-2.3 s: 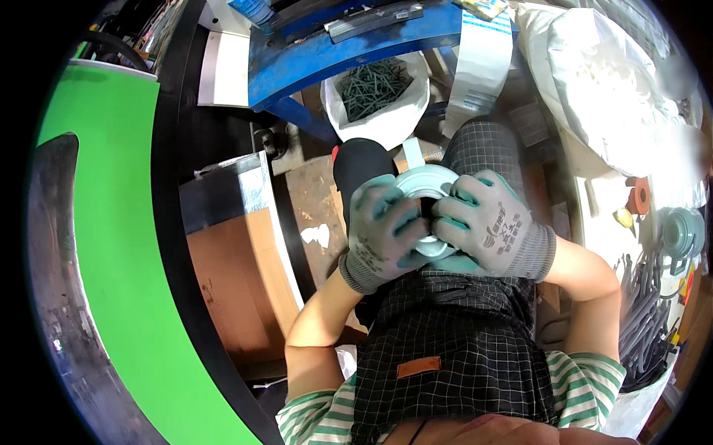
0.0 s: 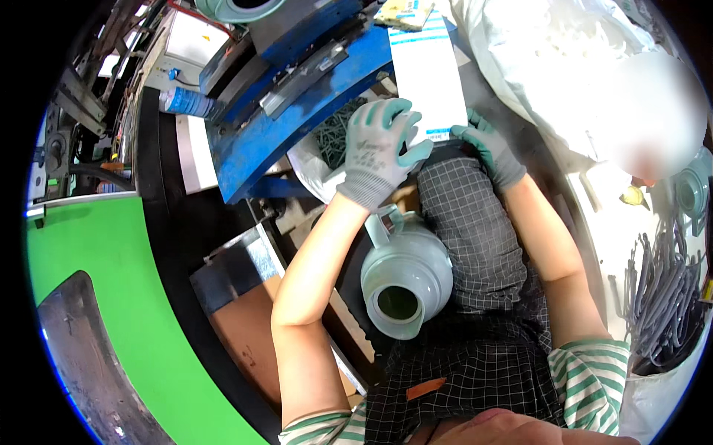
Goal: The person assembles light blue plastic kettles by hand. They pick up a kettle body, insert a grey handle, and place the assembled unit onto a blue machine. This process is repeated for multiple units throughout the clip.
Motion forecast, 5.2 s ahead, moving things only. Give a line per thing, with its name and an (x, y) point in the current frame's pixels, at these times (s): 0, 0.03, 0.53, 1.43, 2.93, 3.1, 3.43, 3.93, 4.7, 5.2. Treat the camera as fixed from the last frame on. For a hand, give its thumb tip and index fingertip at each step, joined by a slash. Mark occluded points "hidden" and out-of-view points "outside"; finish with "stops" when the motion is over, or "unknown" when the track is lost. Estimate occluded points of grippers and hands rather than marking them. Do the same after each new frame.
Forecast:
light blue plastic kettle body: (405, 278) (405, 278) (405, 278) (421, 271) (593, 60) (581, 23) outside outside (209, 46) (209, 46)
light blue plastic kettle body: (239, 9) (239, 9) (239, 9) hidden outside (219, 54) (366, 314) (400, 299) (446, 310) (392, 335)
curved grey plastic handle: hidden hidden hidden hidden hidden hidden hidden hidden (687, 197) (402, 295)
long white label backing strip: (428, 83) (430, 84) (427, 80) (427, 102) stops
small blue and white sticker: (438, 135) (438, 135) (442, 134) (363, 267) hidden hidden hidden hidden hidden hidden
left hand: (427, 143)/(417, 120) (429, 138)/(420, 117) (428, 132)/(420, 125) (361, 278)/(362, 269) (340, 15)/outside (358, 145)/(324, 121) (397, 319)/(372, 324) (412, 335)/(401, 333) (431, 330)/(414, 331) (350, 281)/(333, 266)
right hand: (458, 129)/(452, 120) (457, 129)/(451, 121) (461, 126)/(452, 116) (516, 354)/(530, 252) (667, 230)/(660, 163) (688, 169)/(669, 99) outside outside/(279, 11) (677, 222)/(683, 220) (478, 325)/(457, 260)

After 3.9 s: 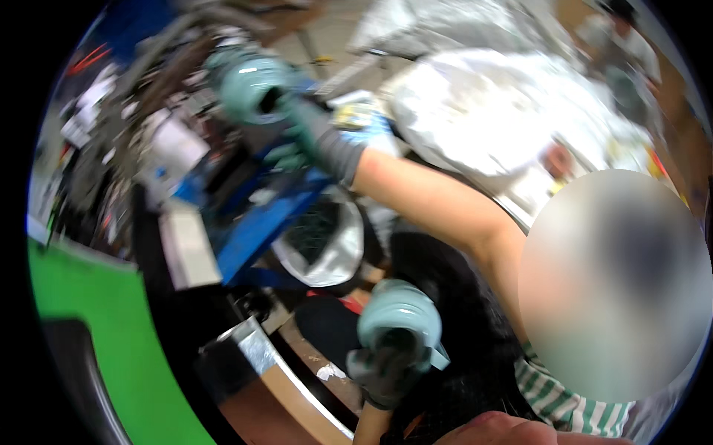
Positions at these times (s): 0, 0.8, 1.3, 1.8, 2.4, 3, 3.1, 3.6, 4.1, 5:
light blue plastic kettle body: (399, 320) (435, 305) (401, 316) (414, 311) (425, 318) (411, 328) (401, 336) (416, 344) (420, 346) (573, 102)
curved grey plastic handle: hidden (609, 158) (383, 313) (228, 272) (321, 273) (297, 300) (300, 313) (367, 254) (383, 245) (602, 123)
left hand: (418, 361)/(408, 358) (433, 344)/(418, 343) (355, 311)/(340, 300) (296, 309)/(304, 301) (345, 270)/(364, 277) (362, 371)/(369, 346) (326, 343)/(337, 338) (415, 365)/(384, 334) (426, 378)/(398, 344) (335, 316)/(309, 288)
right hand: (288, 103)/(277, 116) (609, 183)/(613, 177) (454, 273)/(427, 249) (442, 315)/(425, 290) (459, 325)/(450, 303) (467, 356)/(434, 291) (432, 323)/(395, 247) (405, 268)/(373, 237) (410, 266)/(385, 241) (620, 159)/(614, 140)

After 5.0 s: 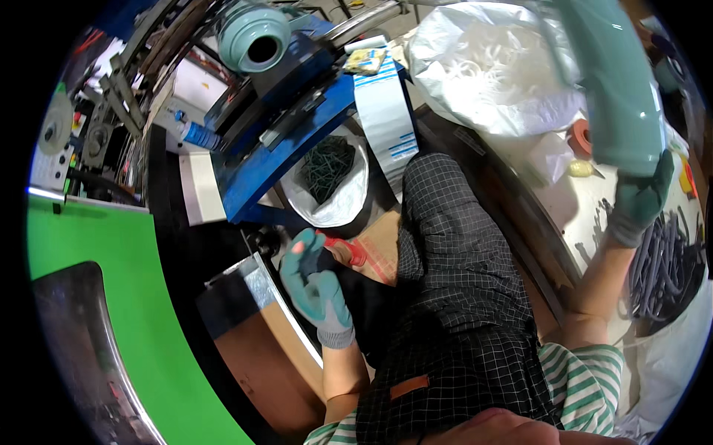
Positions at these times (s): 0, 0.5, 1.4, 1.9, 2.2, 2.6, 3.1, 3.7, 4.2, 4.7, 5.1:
light blue plastic kettle body: (610, 78) (645, 136) (627, 98) (627, 98) (627, 98) (627, 98) (627, 98) (627, 98) (627, 98) hidden hidden
curved grey plastic handle: (641, 109) (666, 102) (665, 96) (665, 96) hidden hidden hidden hidden hidden hidden hidden
left hand: (319, 274)/(297, 244) (347, 253)/(343, 241) (375, 250)/(371, 236) (376, 252)/(371, 239) (380, 251)/(375, 238) (380, 250)/(375, 238) (384, 250)/(380, 237) (383, 252)/(382, 241) (389, 248)/(387, 238) stops
right hand: (654, 155)/(651, 132) (628, 133)/(625, 128) (340, 247)/(345, 235) (342, 252)/(343, 240) (346, 246)/(348, 236) (346, 246)/(349, 237) (349, 243)/(350, 235) (352, 245)/(353, 236) (355, 242)/(355, 233) stops

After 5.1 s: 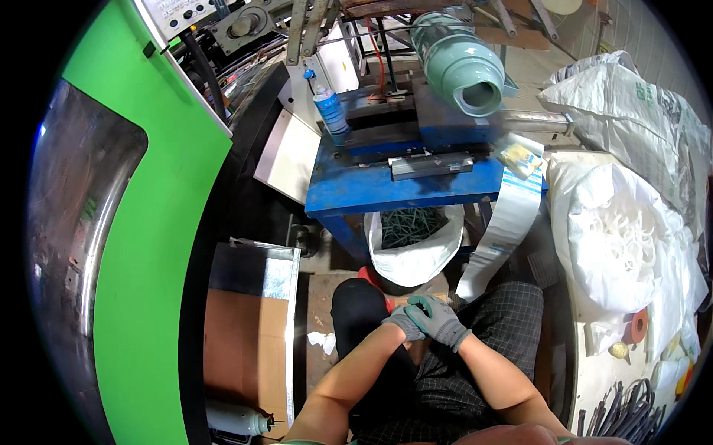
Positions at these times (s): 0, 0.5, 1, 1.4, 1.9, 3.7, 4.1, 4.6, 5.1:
light blue plastic kettle body: (236, 419) (236, 419) (236, 426) (238, 417) (335, 311) (449, 354) (414, 262) (442, 300) (448, 353)
left hand: (426, 330)/(429, 320) (398, 296)/(384, 279) (248, 415)/(244, 434) (247, 404)/(234, 412) (326, 365)/(316, 344) (456, 394)/(466, 379) (448, 313)/(428, 267) (458, 324)/(449, 278) (451, 376)/(437, 337)
right hand: (408, 311)/(412, 302) (446, 279)/(438, 279) (445, 310)/(443, 306) (435, 327)/(434, 318) (407, 342)/(408, 307) (452, 389)/(444, 346) (435, 304)/(427, 264) (460, 334)/(457, 263) (603, 238)/(605, 233)

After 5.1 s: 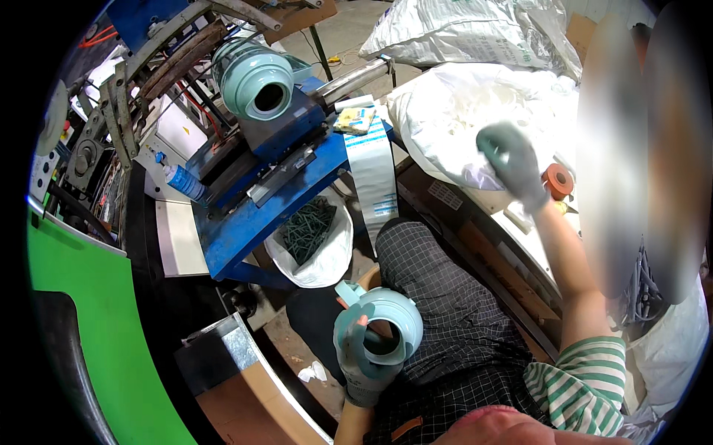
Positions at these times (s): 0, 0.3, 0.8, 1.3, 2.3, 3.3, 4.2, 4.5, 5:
light blue plastic kettle body: (384, 325) (393, 318) (396, 311) (380, 312) (380, 307) (380, 320) (398, 301) (396, 307) (396, 310)
long white label backing strip: (373, 178) (373, 178) (373, 178) (373, 178) (373, 178) (378, 163) (380, 179) stops
small blue and white sticker: hidden hidden hidden hidden hidden (399, 206) (367, 302) (349, 301) (361, 303)
small white plastic ring: hidden hidden (380, 303) (372, 316) hidden hidden hidden hidden hidden
left hand: (405, 340)/(364, 317) (416, 330)/(381, 308) (402, 334)/(393, 317) (394, 337)/(375, 328) (362, 324)/(359, 313) (396, 207)/(390, 195) (366, 316)/(365, 314) (341, 305)/(344, 306) (339, 321)/(315, 313)
right hand: (479, 147)/(479, 141) (490, 120)/(491, 114) (389, 297)/(376, 282) (406, 339)/(385, 324) (399, 326)/(387, 312) (408, 205)/(401, 198) (481, 342)/(467, 292) (478, 359)/(475, 285) (482, 358)/(474, 288)

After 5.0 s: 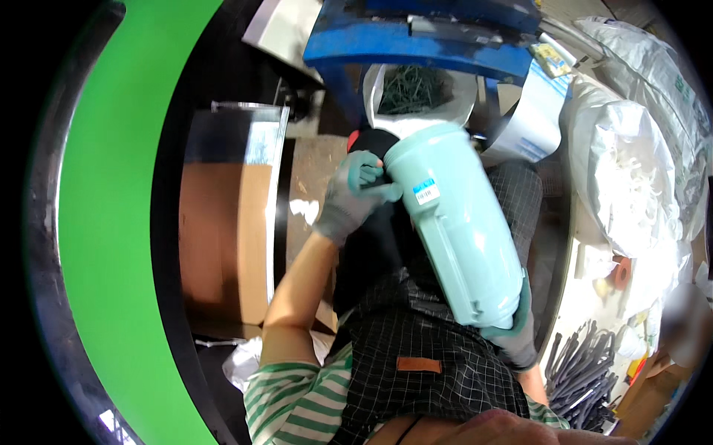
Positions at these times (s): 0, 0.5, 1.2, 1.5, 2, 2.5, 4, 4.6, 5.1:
light blue plastic kettle body: outside outside (456, 253) (458, 253) (450, 237) (457, 234) (476, 251) (445, 233) (451, 262)
light blue plastic kettle body: (459, 228) (541, 216) (611, 28) (608, 26) outside outside hidden hidden hidden
curved grey plastic handle: hidden hidden hidden hidden hidden hidden (460, 91) (579, 323) (480, 139)
left hand: (395, 191)/(379, 165) (518, 60)/(511, 23) (448, 272)/(435, 260) (447, 282)/(447, 270) (440, 269)/(441, 258) (436, 260)/(429, 250) (408, 127)/(424, 152) (485, 307)/(509, 269) (361, 212)/(345, 184)
right hand: (479, 334)/(518, 271) (555, 327)/(562, 275) (629, 99)/(610, 80) (620, 93)/(599, 69) outside (559, 190)/(561, 177) (484, 313)/(525, 241) (489, 297)/(527, 239) (511, 216)/(503, 158)

